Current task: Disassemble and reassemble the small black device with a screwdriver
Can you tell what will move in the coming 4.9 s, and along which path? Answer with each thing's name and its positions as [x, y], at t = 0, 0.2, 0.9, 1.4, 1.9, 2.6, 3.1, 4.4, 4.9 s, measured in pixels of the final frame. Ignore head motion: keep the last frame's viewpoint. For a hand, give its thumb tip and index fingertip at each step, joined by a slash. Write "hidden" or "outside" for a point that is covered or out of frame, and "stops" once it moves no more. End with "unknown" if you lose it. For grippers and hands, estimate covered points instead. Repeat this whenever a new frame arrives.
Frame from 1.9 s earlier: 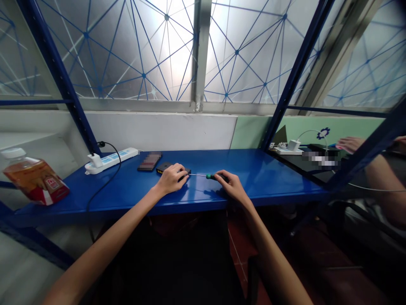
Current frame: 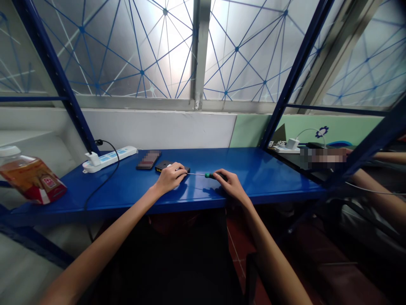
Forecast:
left hand: [185, 172]/[187, 175] [185, 172]/[187, 174] [186, 173]/[187, 175] [188, 177]/[187, 170] [183, 180]/[183, 166] stops

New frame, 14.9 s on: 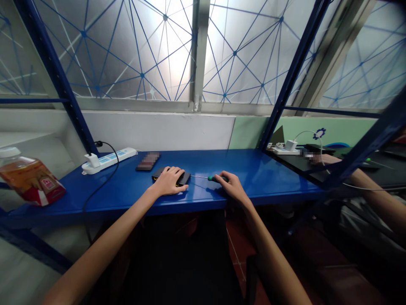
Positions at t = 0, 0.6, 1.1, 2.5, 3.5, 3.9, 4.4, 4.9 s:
right hand: [216, 175]/[218, 182] [216, 175]/[218, 181] [216, 176]/[218, 182] [212, 184]/[218, 180] [213, 177]/[211, 181] [213, 179]/[214, 177] [211, 180]/[213, 181] [213, 177]/[213, 177]

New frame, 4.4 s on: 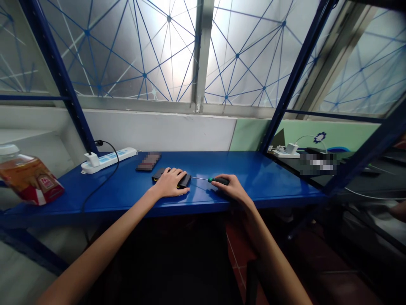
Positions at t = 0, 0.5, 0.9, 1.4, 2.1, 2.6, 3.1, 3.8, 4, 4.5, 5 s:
right hand: [213, 182]/[214, 183] [214, 179]/[214, 180] [213, 182]/[215, 180] [210, 175]/[212, 179] [209, 176]/[209, 183] [208, 181]/[210, 179] [210, 177]/[209, 181] [210, 175]/[209, 180] [210, 178]/[210, 176] [212, 174]/[211, 174] [210, 181]/[209, 178]

